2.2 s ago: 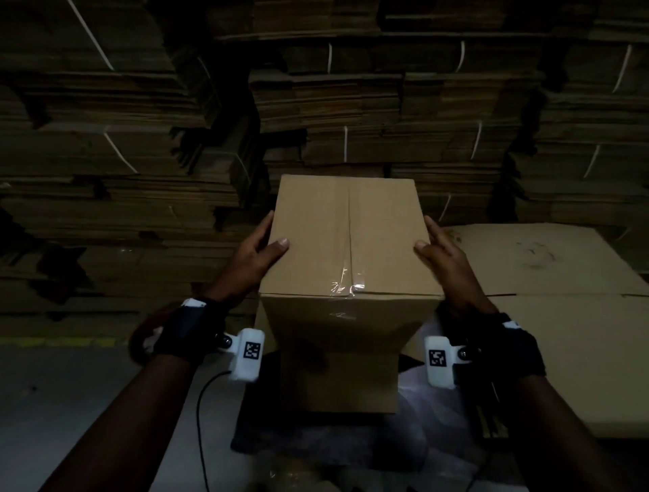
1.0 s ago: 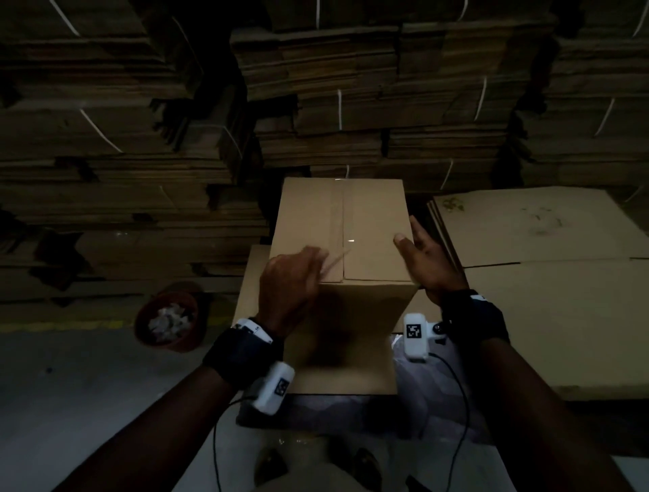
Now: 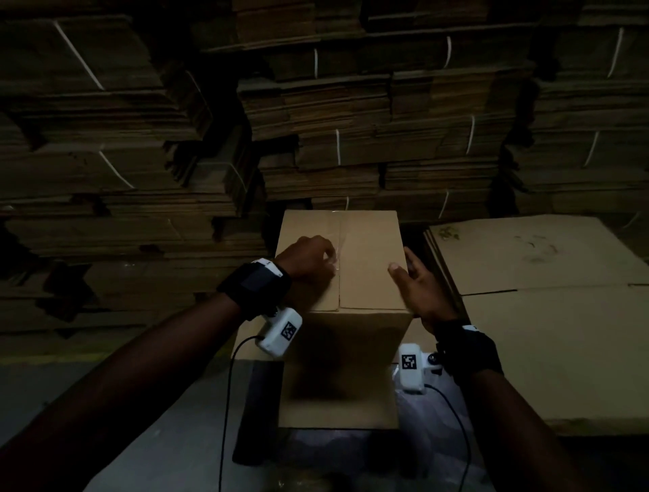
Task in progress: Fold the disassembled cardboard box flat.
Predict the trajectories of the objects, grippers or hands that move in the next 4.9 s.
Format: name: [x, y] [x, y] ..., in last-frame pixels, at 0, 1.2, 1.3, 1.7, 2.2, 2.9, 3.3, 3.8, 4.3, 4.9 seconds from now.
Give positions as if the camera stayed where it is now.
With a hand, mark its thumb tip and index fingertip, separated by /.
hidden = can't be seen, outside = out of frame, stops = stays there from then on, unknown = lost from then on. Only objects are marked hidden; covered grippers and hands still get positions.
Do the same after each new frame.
clear packing tape strip: [333, 254] [337, 211] [339, 208] [337, 212] [322, 189] [320, 249] [254, 336] [34, 452] [49, 364] hidden
left hand: [333, 265]/[332, 257] [338, 204]/[333, 212] [341, 205]/[335, 215] [341, 224]/[341, 213] [324, 181]/[319, 189] [316, 247]/[325, 245] [257, 335]/[253, 311] [69, 439]/[75, 421] [76, 365]/[70, 359] [113, 313]/[110, 308]
right hand: [391, 264]/[397, 244] [390, 263]/[396, 243] [390, 263]/[397, 244] [390, 264]/[396, 244] [391, 265]/[397, 246] [386, 264]/[396, 246] [337, 291]/[342, 262] [132, 393]/[133, 372] [95, 340]/[105, 334] [133, 305]/[136, 302]

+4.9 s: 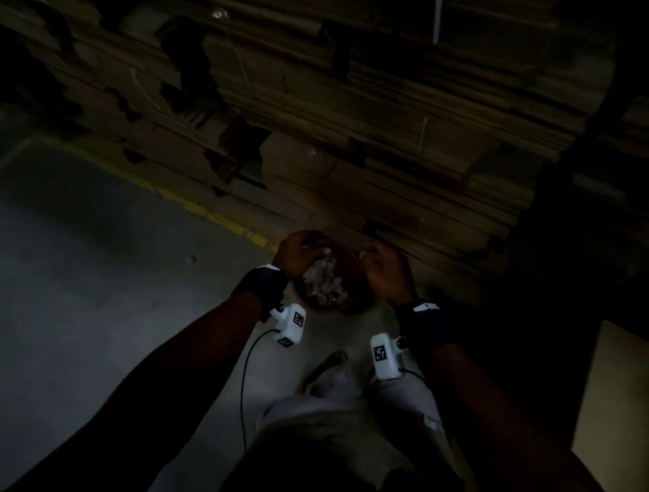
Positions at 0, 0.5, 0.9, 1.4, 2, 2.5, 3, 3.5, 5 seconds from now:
brown cardboard box: [617, 416] [617, 416] [617, 416] [617, 416] hidden hidden outside outside hidden
left hand: [329, 251]/[321, 236] [340, 349]/[339, 332] outside unknown
right hand: [364, 257]/[363, 251] [419, 344]/[423, 321] outside unknown

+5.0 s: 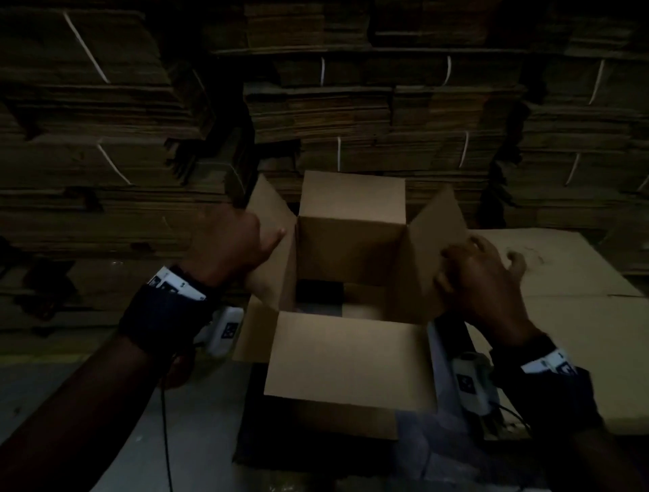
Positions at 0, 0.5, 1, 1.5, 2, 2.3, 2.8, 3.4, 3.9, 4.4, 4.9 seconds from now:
brown cardboard box: [350, 304] [349, 305] [364, 290] [372, 286] [369, 304] [379, 300] [330, 285] [294, 367] [291, 375] [302, 355] [455, 332]
left hand: [286, 226]/[246, 246] [302, 330]/[270, 282] [319, 327]/[279, 295] [315, 327]/[295, 336] [348, 296]/[309, 247] [341, 294]/[295, 254] [272, 298]/[256, 272] [189, 376]/[183, 360] [179, 373]/[178, 355] [204, 333]/[204, 308] [399, 280]/[399, 247]
right hand: [438, 275]/[444, 257] [396, 343]/[409, 291] [337, 304]/[341, 289] [327, 301]/[316, 298] [435, 296]/[415, 283] [470, 266]/[457, 258] [355, 298]/[382, 268] [297, 383]/[318, 357] [353, 368]/[391, 367] [394, 362]/[402, 351] [607, 419]/[623, 408]

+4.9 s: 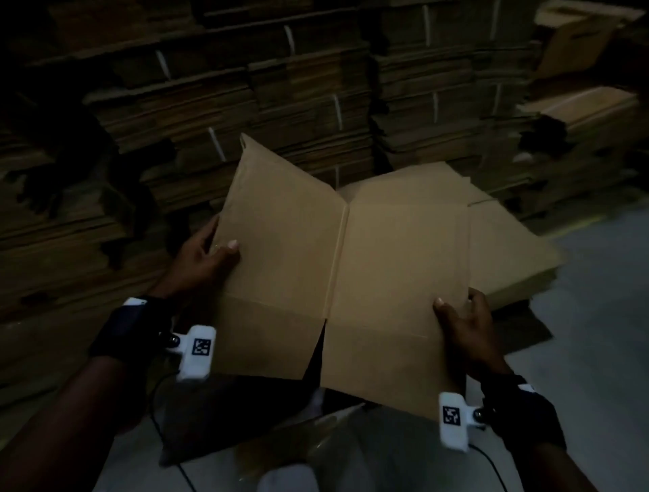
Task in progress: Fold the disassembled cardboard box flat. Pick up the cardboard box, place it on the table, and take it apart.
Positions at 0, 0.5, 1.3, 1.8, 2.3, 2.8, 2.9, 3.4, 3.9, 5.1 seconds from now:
brown cardboard box: [337, 274] [415, 243] [422, 252] [420, 252] [395, 245] stops
brown cardboard box: hidden hidden [499, 227] [499, 227] [499, 227] [499, 227] [499, 227] [499, 227] [499, 227] [505, 215]
left hand: [239, 240]/[235, 211] [359, 166]/[367, 146] [376, 178]/[372, 179] [375, 181]/[364, 188] [448, 223]/[444, 221] [614, 294]/[609, 297] [634, 289]/[627, 292] outside/[638, 243] [598, 198]/[579, 207] [502, 225]/[475, 228]
right hand: [439, 299]/[451, 287] [498, 293]/[516, 287] [454, 283]/[494, 302] [450, 285]/[489, 304] [512, 286]/[531, 281] outside outside outside [614, 199]/[607, 199] [523, 216]/[523, 208]

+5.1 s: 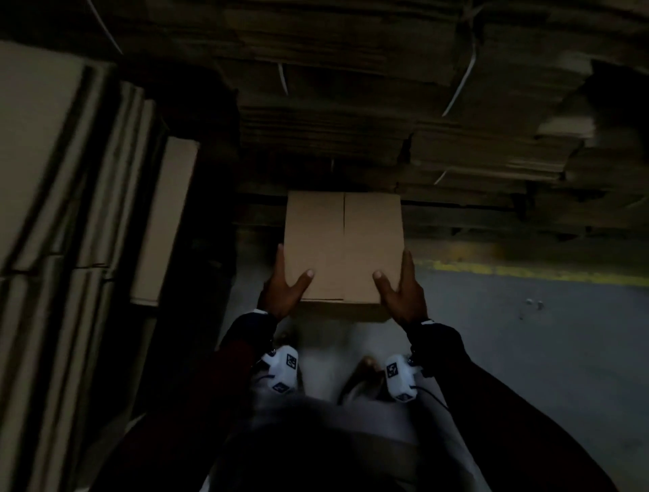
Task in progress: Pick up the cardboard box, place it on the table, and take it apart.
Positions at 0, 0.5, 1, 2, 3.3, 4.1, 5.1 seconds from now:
brown cardboard box: [344, 252] [341, 377] outside outside hidden outside outside
left hand: [312, 270]/[278, 245] [302, 422]/[230, 391] outside unknown
right hand: [378, 271]/[408, 250] [398, 372]/[416, 313] outside outside unknown

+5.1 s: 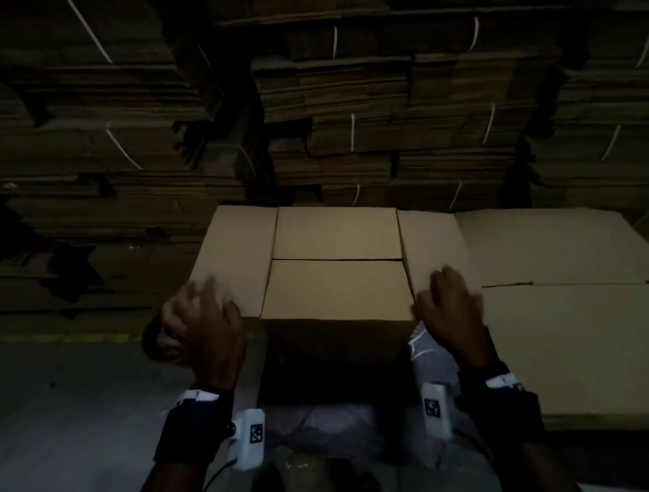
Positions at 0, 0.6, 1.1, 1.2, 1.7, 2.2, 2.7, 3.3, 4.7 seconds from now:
brown cardboard box: [337, 284] [324, 278] [344, 283] [345, 285] [344, 286] [336, 293] [345, 287] [344, 275] [351, 280]
left hand: [231, 300]/[206, 281] [270, 277]/[240, 260] [313, 262]/[316, 247] [333, 283]/[343, 268] [333, 281]/[347, 274] [289, 212]/[279, 227] [284, 335]/[255, 274] [316, 323]/[275, 276] [321, 286]/[294, 246]
right hand: [420, 290]/[426, 284] [403, 279]/[400, 256] [367, 326]/[371, 304] [365, 327]/[366, 292] [362, 338]/[353, 283] [352, 304]/[356, 274] [427, 287]/[461, 282] [404, 320]/[426, 278] [410, 244]/[397, 247]

